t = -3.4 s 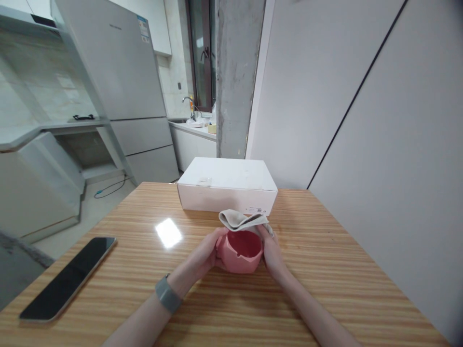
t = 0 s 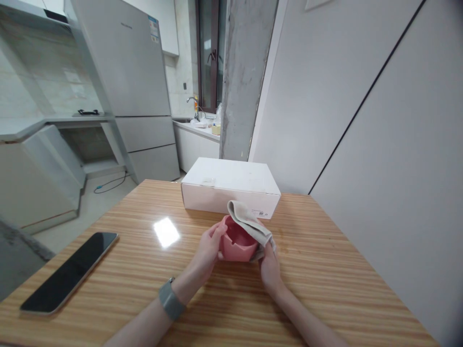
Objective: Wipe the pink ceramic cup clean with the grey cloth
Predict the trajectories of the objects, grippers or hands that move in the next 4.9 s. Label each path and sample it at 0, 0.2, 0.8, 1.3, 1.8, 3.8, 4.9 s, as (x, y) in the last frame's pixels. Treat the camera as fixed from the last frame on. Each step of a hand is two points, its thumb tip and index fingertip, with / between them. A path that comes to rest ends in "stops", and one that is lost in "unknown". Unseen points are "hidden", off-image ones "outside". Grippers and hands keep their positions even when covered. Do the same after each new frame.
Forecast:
pink ceramic cup: (239, 241) (231, 232) (244, 246) (241, 242) (238, 238) (247, 231) (243, 231)
grey cloth: (253, 227) (251, 228) (253, 222) (235, 232) (263, 230) (268, 224) (264, 223)
left hand: (228, 225)/(233, 224) (230, 226)/(223, 214) (234, 229)/(231, 233) (223, 220)/(233, 220) (227, 223)/(244, 231) (235, 228)/(232, 221) (227, 222)/(229, 216)
right hand: (261, 233)/(251, 225) (256, 237)/(249, 223) (263, 226)/(256, 224) (241, 256)/(233, 233) (269, 234)/(257, 248) (269, 224)/(262, 222) (265, 225)/(258, 225)

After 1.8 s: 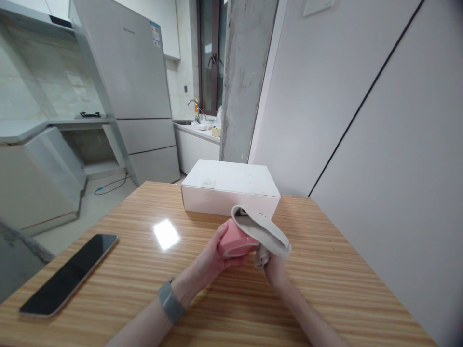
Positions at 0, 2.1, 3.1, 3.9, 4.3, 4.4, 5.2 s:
pink ceramic cup: (237, 241) (246, 233) (243, 233) (236, 237) (242, 240) (241, 241) (243, 229)
grey cloth: (262, 232) (267, 226) (264, 225) (256, 228) (259, 222) (257, 221) (265, 233)
left hand: (226, 226)/(243, 233) (234, 231)/(232, 224) (227, 225)/(228, 219) (240, 240)/(222, 212) (244, 248)/(228, 214) (244, 247)/(229, 215) (228, 226)/(223, 213)
right hand: (268, 237)/(256, 251) (268, 227)/(262, 225) (264, 227)/(258, 228) (259, 233)/(254, 230) (265, 225)/(254, 221) (263, 227)/(252, 223) (269, 228)/(260, 221)

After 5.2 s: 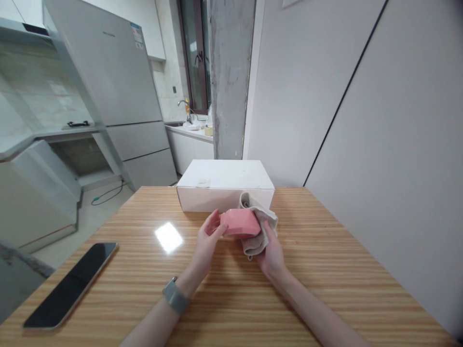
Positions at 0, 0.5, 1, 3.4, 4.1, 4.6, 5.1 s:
pink ceramic cup: (240, 223) (231, 225) (224, 226) (229, 227) (236, 228) (227, 239) (240, 234)
grey cloth: (262, 225) (249, 211) (245, 227) (249, 224) (257, 221) (245, 226) (249, 213)
left hand: (225, 222)/(220, 209) (226, 226)/(221, 211) (225, 224)/(215, 209) (225, 222)/(221, 213) (236, 230)/(229, 218) (226, 220)/(245, 223) (245, 244)/(229, 221)
right hand: (265, 219)/(256, 214) (253, 215)/(244, 214) (246, 235)/(245, 235) (255, 226)/(252, 224) (262, 221)/(255, 219) (246, 249)/(238, 224) (254, 221)/(245, 219)

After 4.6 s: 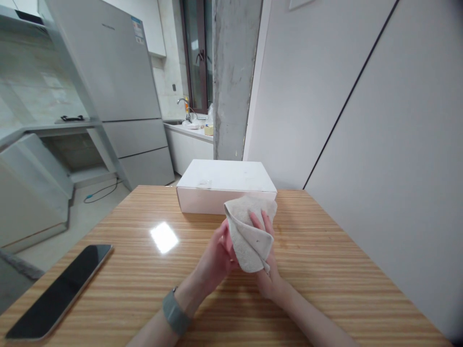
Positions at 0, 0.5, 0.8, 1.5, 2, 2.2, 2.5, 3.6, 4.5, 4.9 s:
pink ceramic cup: (230, 244) (242, 238) (237, 233) (233, 230) (244, 239) (240, 235) (232, 230) (228, 229) (288, 235) (301, 235)
grey cloth: (250, 231) (252, 217) (255, 222) (252, 224) (253, 215) (254, 214) (251, 224) (252, 254) (331, 307) (331, 308)
left hand: (229, 224)/(248, 227) (248, 249)/(230, 224) (248, 249)/(225, 215) (243, 244)/(222, 217) (244, 260)/(237, 214) (248, 258)/(226, 211) (239, 237)/(216, 213) (236, 238)/(210, 206) (306, 250)/(276, 209) (318, 249)/(294, 212)
right hand: (250, 255)/(242, 229) (257, 225)/(248, 223) (255, 224)/(241, 225) (253, 231)/(248, 234) (258, 222)/(250, 222) (259, 222)/(248, 220) (254, 234)/(243, 235) (260, 230)/(245, 227) (334, 286)/(327, 257) (334, 287)/(331, 254)

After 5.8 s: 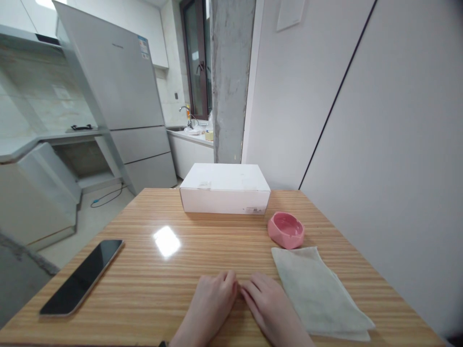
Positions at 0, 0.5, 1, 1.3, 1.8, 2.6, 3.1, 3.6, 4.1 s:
pink ceramic cup: (287, 230) (287, 230) (287, 230) (287, 230) (287, 230) (287, 230) (287, 230) (241, 223) (199, 217)
left hand: (231, 282)/(234, 289) (225, 283)/(227, 291) (225, 283)/(227, 291) (225, 283)/(227, 291) (225, 283)/(227, 291) (225, 282)/(227, 291) (282, 254)/(279, 232) unknown

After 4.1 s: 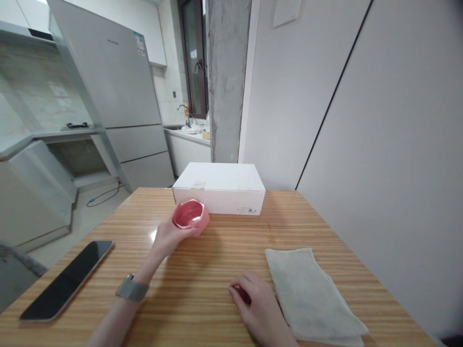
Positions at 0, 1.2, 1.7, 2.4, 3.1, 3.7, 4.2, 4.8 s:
pink ceramic cup: (191, 217) (173, 221) (173, 221) (173, 221) (173, 221) (173, 221) (186, 219) (224, 224)
grey cloth: (310, 295) (310, 295) (233, 283) (126, 294) stops
left hand: (199, 228)/(182, 204) (271, 297)/(292, 285) (216, 287)/(217, 271) (178, 278)/(179, 274) (215, 285)/(216, 295) (189, 233)/(181, 211) (194, 223)/(182, 207) (230, 243)/(210, 205)
right hand: (234, 289)/(231, 295) (250, 326)/(244, 337) unknown

